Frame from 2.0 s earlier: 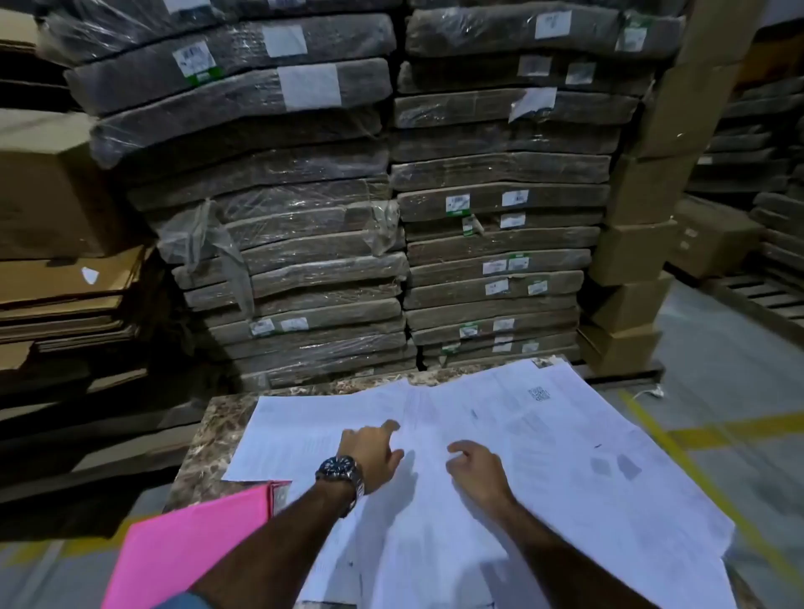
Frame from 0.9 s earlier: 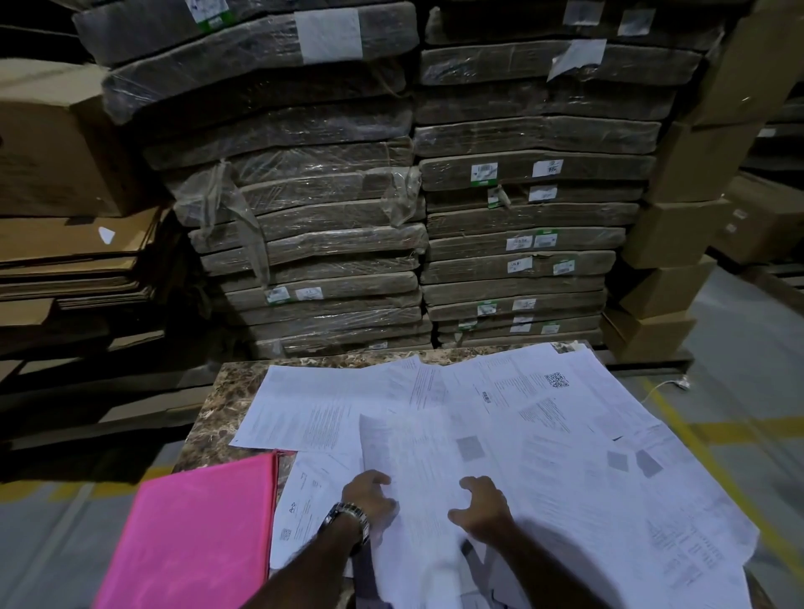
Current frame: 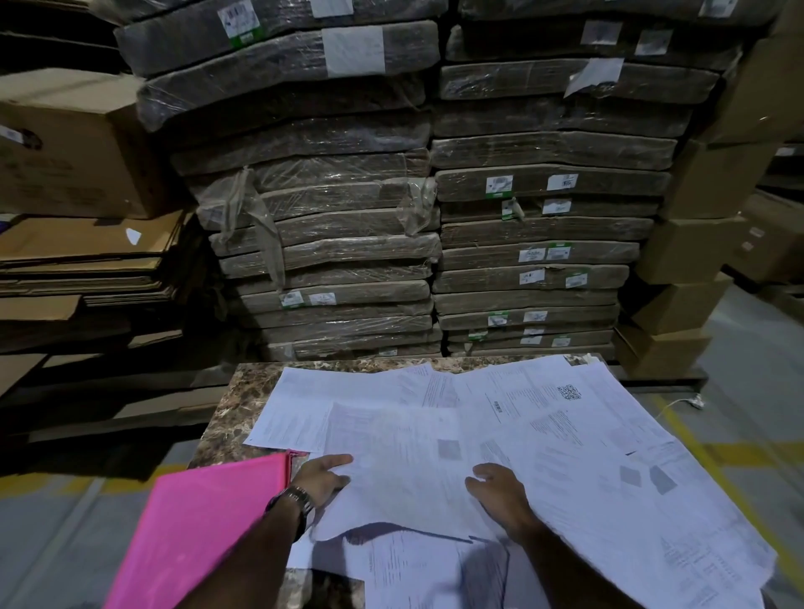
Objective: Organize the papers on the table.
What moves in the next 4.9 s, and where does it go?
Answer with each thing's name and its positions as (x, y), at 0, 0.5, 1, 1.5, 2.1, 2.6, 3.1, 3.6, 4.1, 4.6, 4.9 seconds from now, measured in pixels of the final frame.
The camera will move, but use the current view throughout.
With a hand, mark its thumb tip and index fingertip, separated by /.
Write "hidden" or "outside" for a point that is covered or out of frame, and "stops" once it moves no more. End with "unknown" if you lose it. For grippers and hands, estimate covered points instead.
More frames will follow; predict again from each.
printed sheets with grey square and yellow stain: (402, 471) (398, 486) (383, 496) (377, 488) (393, 504) (398, 498) (398, 512) (398, 519) (394, 509) stops
left hand: (342, 483)/(351, 463) (342, 491)/(353, 472) (352, 499)/(360, 479) (348, 492)/(354, 468) (360, 506)/(363, 481) (370, 491)/(373, 471) (372, 492)/(376, 475) (372, 492)/(364, 456) (355, 481)/(354, 457) (359, 493)/(343, 450) (360, 494)/(345, 451)
right hand: (469, 482)/(474, 471) (465, 511)/(467, 492) (437, 512)/(435, 490) (429, 497)/(429, 481) (430, 502)/(428, 486) (429, 503)/(432, 495) (433, 504)/(431, 496) (432, 510)/(432, 505) (426, 496)/(427, 484) (430, 478)/(436, 452) (444, 460)/(444, 443)

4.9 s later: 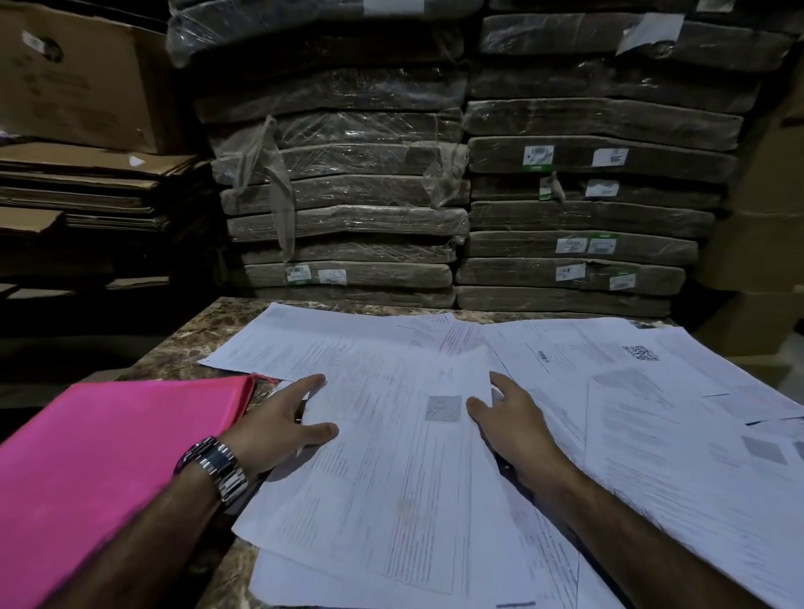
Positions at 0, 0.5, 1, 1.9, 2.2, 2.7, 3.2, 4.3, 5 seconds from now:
printed sheets with grey square and yellow stain: (392, 455) (390, 442) (392, 443) (338, 487) (334, 493) (332, 445) stops
checklist sheet with tick marks: (691, 475) (691, 475) (691, 475) (691, 475) (691, 475) (691, 475) (691, 475) (667, 504) (689, 512)
left hand: (339, 425)/(326, 372) (338, 409)/(315, 371) (342, 407)/(317, 353) (297, 449)/(301, 407) (299, 465)/(300, 417) (425, 447)/(426, 399) (568, 435)/(505, 384) (612, 471)/(581, 438) (631, 478)/(603, 424)
right hand: (469, 394)/(469, 377) (471, 383)/(494, 402) (452, 378)/(466, 392) (407, 455)/(416, 431) (397, 471)/(415, 434) (509, 449)/(525, 436) (573, 482)/(590, 458) (709, 511)/(791, 498) (793, 523)/(779, 499)

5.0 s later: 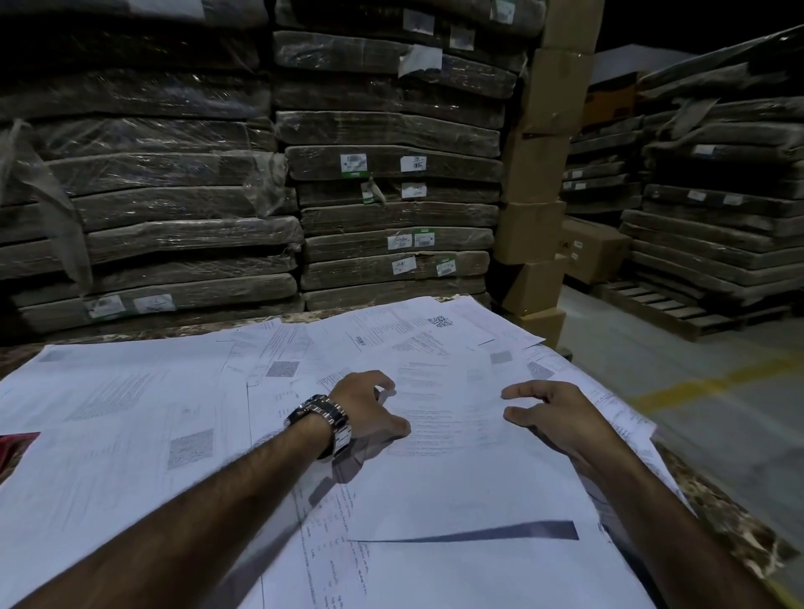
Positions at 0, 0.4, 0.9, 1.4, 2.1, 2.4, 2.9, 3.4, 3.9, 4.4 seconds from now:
checklist sheet with tick marks: (459, 433) (436, 415) (272, 439) (124, 533) (108, 541) (100, 547) (97, 461) stops
invoice sheet with blue stamps: (383, 358) (383, 358) (383, 358) (383, 358) (383, 358) (383, 358) (383, 358) (383, 358) (382, 375) (318, 391)
left hand: (414, 420)/(397, 384) (386, 400)/(382, 381) (215, 427)/(213, 396) (62, 535)/(57, 473) (57, 532)/(33, 523) (52, 540)/(27, 537) (152, 466)/(139, 432) (353, 383)/(323, 359) (303, 370)/(312, 364) (247, 412)/(255, 402)
right hand: (511, 416)/(506, 403) (486, 396)/(481, 380) (328, 409)/(329, 392) (218, 466)/(226, 436) (210, 474)/(236, 428) (215, 472)/(237, 431) (264, 442)/(283, 417) (361, 433)/(382, 408) (387, 386)/(412, 377) (374, 404)/(379, 385)

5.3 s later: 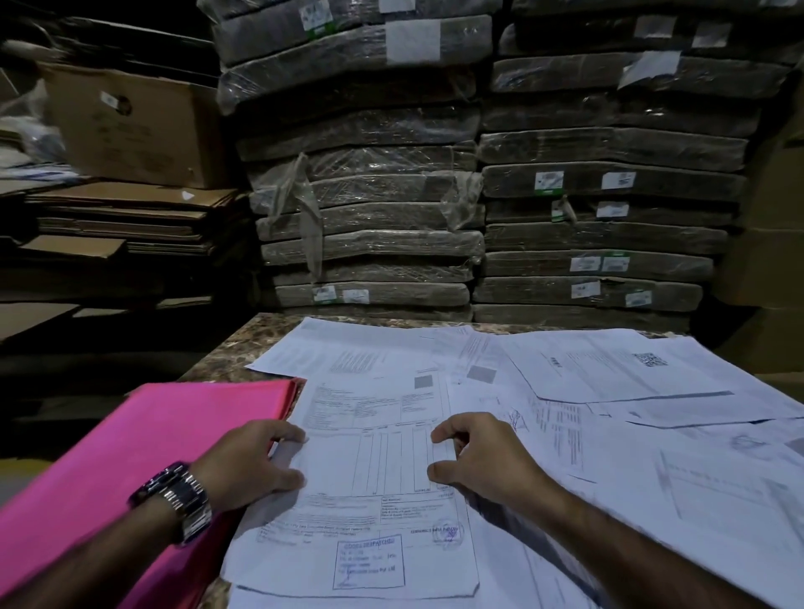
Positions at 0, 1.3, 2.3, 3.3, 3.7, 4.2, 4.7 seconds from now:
invoice sheet with blue stamps: (367, 467) (391, 497) (391, 497) (391, 497) (391, 497) hidden hidden
sheet with QR code and barcode: (601, 364) (601, 364) (602, 364) (570, 342) (462, 377) (364, 446) (367, 459)
left hand: (311, 473)/(311, 427) (368, 445)/(349, 398) (555, 398)/(545, 383) (490, 336)/(481, 331) (409, 383)/(416, 363) (304, 475)/(307, 421) (307, 491)/(300, 425)
right hand: (425, 467)/(432, 430) (470, 427)/(486, 410) (577, 410)/(571, 395) (580, 384)/(574, 357) (509, 421)/(498, 390) (433, 488)/(431, 454) (432, 502)/(443, 463)

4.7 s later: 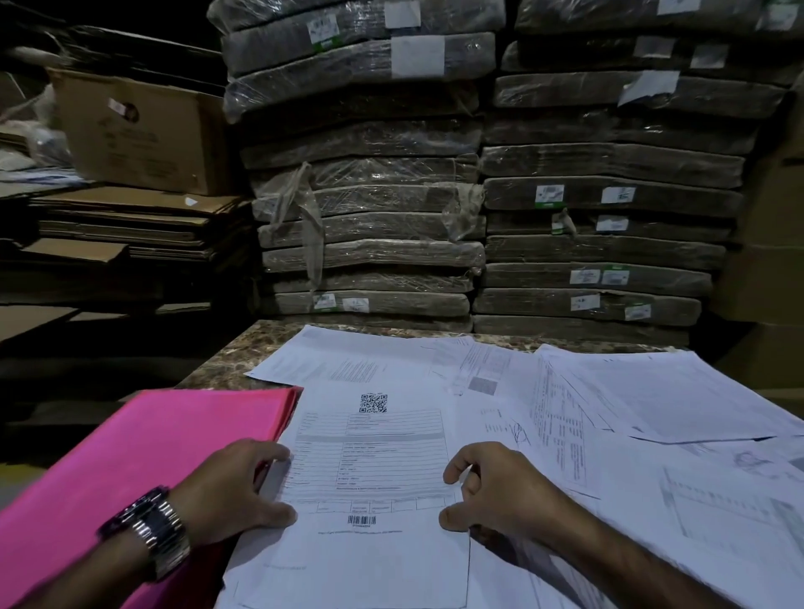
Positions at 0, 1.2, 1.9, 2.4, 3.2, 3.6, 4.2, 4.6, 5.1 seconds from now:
sheet with QR code and barcode: (367, 471) (373, 469) (380, 460) (435, 444) (435, 476) (432, 477) (403, 460) stops
mostly blank sheet with small table: (710, 546) (710, 546) (710, 546) (710, 546) (710, 546) (710, 546) (710, 546) outside outside
left hand: (305, 503)/(300, 435) (325, 502)/(294, 486) (329, 491)/(292, 481) (377, 440)/(341, 404) (381, 492)/(374, 442) (383, 495)/(354, 432) (597, 467)/(572, 443) (671, 549)/(620, 477) (676, 542)/(640, 489)
right hand: (434, 517)/(444, 477) (424, 439)/(455, 425) (428, 463)/(422, 438) (487, 455)/(479, 430) (479, 471)/(475, 443) (478, 491)/(499, 441) (667, 451)/(664, 448) (792, 553)/outside (783, 544)/outside

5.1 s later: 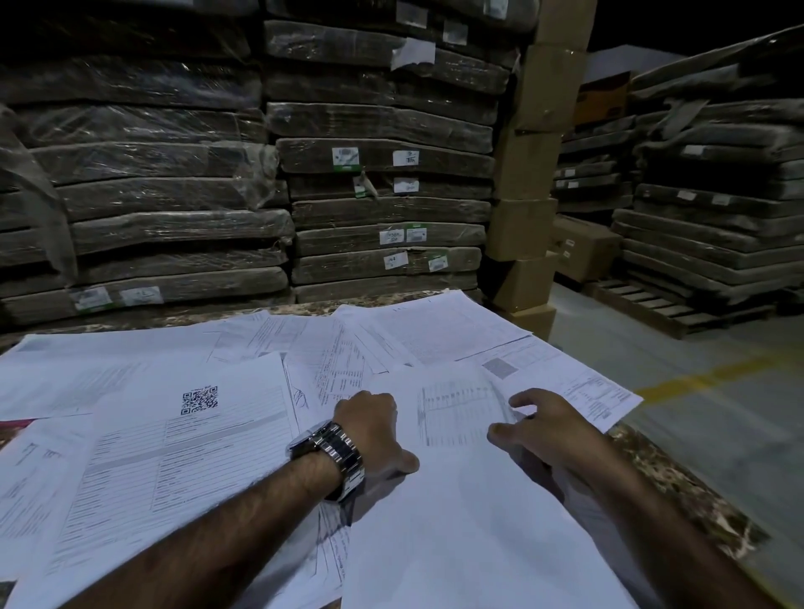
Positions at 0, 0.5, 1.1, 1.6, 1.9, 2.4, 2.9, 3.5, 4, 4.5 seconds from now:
mostly blank sheet with small table: (462, 483) (465, 491) (478, 454) (263, 466) (196, 503) (173, 428) stops
sheet with dense faint print: (440, 329) (440, 329) (440, 329) (440, 329) (440, 329) (440, 329) (440, 329) (441, 326) (448, 352) (428, 347)
left hand: (420, 453)/(398, 417) (413, 456)/(393, 418) (405, 413)/(388, 376) (201, 441)/(197, 397) (135, 485)/(121, 432) (244, 447)/(233, 395) (410, 375)/(396, 338) (404, 354)/(398, 347) (403, 390)/(381, 341) (380, 307)/(350, 300)
right hand: (487, 427)/(506, 401) (506, 448)/(501, 434) (515, 418)/(507, 400) (329, 409)/(329, 383) (264, 436)/(277, 395) (354, 405)/(369, 378) (411, 398)/(429, 371) (438, 356)/(451, 358) (455, 371)/(456, 353) (465, 368)/(455, 360)

